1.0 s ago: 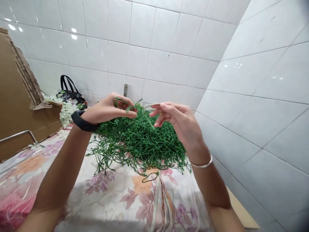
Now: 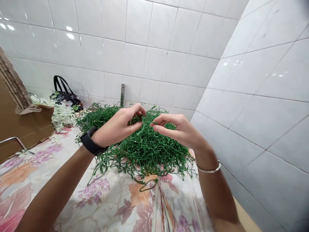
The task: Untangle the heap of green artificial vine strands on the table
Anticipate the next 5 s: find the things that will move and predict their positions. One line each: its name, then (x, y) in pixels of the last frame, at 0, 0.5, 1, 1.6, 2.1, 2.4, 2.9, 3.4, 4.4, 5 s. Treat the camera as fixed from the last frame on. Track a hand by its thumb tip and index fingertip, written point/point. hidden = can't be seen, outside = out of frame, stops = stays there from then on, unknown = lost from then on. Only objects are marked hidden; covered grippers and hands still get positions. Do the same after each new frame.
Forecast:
green artificial vine sprig: (144, 126) (150, 129) (151, 128) (150, 123) (152, 129) (150, 127) (147, 126) (147, 125) (148, 119) (147, 124)
left hand: (142, 122)/(147, 115) (150, 125)/(155, 121) (150, 124)/(153, 119) (152, 120)/(155, 119) (134, 144)/(156, 118) (151, 117)/(152, 117) (147, 121)/(148, 117) (147, 121)/(148, 114) (148, 118)/(148, 116) (146, 117)/(147, 115)
right hand: (155, 127)/(153, 128) (153, 131)/(152, 131) (156, 123)/(154, 124) (159, 127)/(156, 124) (159, 123)/(157, 122) (155, 121)/(152, 121) (153, 123)/(150, 122) (154, 121)/(151, 119) (153, 118)/(150, 119) (153, 119)/(148, 118)

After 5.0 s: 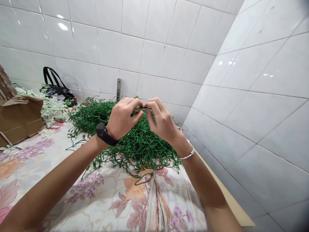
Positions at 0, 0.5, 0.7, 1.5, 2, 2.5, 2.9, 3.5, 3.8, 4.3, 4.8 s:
green artificial vine sprig: (143, 116) (144, 122) (143, 125) (123, 107) (133, 113) (139, 118) (138, 115) (139, 117) (132, 114) (133, 113) (139, 114)
left hand: (142, 109)/(143, 107) (148, 115)/(147, 116) (146, 122)/(142, 124) (132, 105)/(131, 105) (139, 116)/(140, 107) (143, 118)/(143, 113) (140, 114)/(141, 112) (140, 114)/(139, 115) (136, 111)/(136, 113) (139, 110)/(139, 109) (144, 110)/(144, 109)
right hand: (149, 110)/(144, 109) (150, 113)/(151, 115) (148, 121)/(151, 121) (153, 105)/(157, 112) (151, 110)/(149, 111) (144, 116)/(141, 119) (152, 115)/(141, 115) (146, 114)/(152, 120) (152, 106)/(155, 113) (145, 112)/(141, 117) (142, 122)/(140, 121)

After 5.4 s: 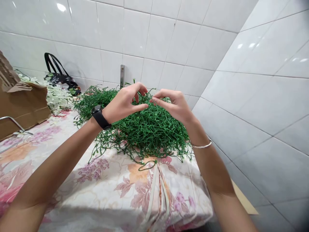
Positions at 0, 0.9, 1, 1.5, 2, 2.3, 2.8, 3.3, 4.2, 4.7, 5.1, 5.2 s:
green artificial vine sprig: (144, 100) (145, 102) (145, 102) (148, 101) (153, 96) (152, 97) (151, 95) (141, 98) (145, 99) (145, 91) (145, 122) (142, 128)
left hand: (148, 105)/(149, 93) (147, 106)/(144, 103) (146, 107)/(143, 102) (146, 104)/(152, 97) (151, 98)/(152, 96) (154, 104)/(153, 76) (159, 100)/(160, 91) (146, 100)/(146, 100) (154, 98)/(146, 95) (144, 93)/(141, 98) (139, 118)/(153, 96) (137, 126)/(142, 114)
right hand: (153, 101)/(151, 102) (156, 97)/(156, 101) (155, 98)/(154, 100) (153, 103)/(152, 105) (172, 84)/(172, 96) (167, 87)/(164, 96) (165, 87)/(156, 96) (153, 97)/(150, 93) (150, 98)/(152, 101) (154, 94)/(155, 96) (152, 104)/(153, 107) (151, 111)/(151, 114)

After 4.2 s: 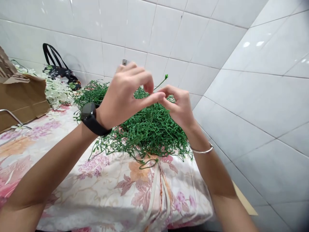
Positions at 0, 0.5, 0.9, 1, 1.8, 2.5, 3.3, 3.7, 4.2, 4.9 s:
green artificial vine sprig: (151, 95) (150, 87) (151, 121) (147, 126) (129, 169) (130, 160) (129, 171) (128, 175) (129, 176) (129, 181)
left hand: (161, 95)/(152, 91) (149, 89)/(146, 95) (145, 116)/(163, 92) (142, 125)/(148, 112) (146, 149)/(142, 158) (137, 138)/(136, 146) (144, 153)/(144, 160) (145, 158)/(132, 163) (144, 156)/(131, 161) (141, 158)/(129, 166)
right hand: (156, 95)/(157, 99) (161, 91)/(161, 93) (159, 101)/(159, 104) (157, 108)/(156, 112) (146, 148)/(147, 149) (161, 133)/(164, 138) (151, 146)/(150, 141) (145, 153)/(145, 154) (148, 149)/(151, 155) (167, 131)/(168, 139)

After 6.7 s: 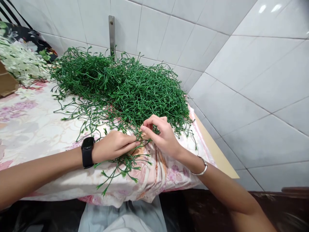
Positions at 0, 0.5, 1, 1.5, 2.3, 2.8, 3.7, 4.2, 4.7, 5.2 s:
green artificial vine sprig: (124, 164) (123, 163) (123, 159) (123, 153) (122, 150) (122, 150) (123, 152) (124, 157) (123, 159) (122, 159)
left hand: (138, 144)/(128, 149) (137, 142)/(128, 147) (138, 139)/(126, 145) (133, 130)/(122, 139) (133, 128)/(123, 137) (133, 128)/(123, 138) (136, 134)/(128, 135) (137, 145)/(134, 135) (138, 144)/(134, 143) (137, 142)/(135, 135)
right hand: (143, 127)/(144, 130) (151, 119)/(151, 122) (157, 112)/(158, 113) (162, 108)/(162, 107) (162, 111)/(159, 112) (161, 113)/(160, 114) (149, 127)/(147, 124) (146, 131)/(146, 125) (142, 135)/(140, 131) (142, 134)/(143, 133)

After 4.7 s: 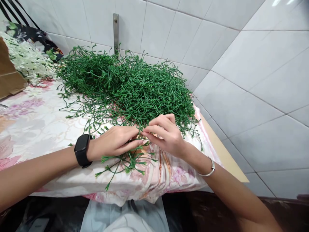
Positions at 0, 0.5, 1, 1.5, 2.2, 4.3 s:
green artificial vine sprig: (127, 159) (126, 159) (127, 157) (127, 151) (113, 101) hidden
left hand: (142, 143)/(137, 142) (141, 142)/(139, 134) (139, 137)/(133, 140) (136, 127)/(133, 131) (94, 76)/(102, 86) unknown
right hand: (146, 134)/(144, 130) (146, 134)/(147, 133) (156, 123)/(157, 127) (163, 111)/(163, 110) (156, 119)/(153, 113) (149, 127)/(143, 126)

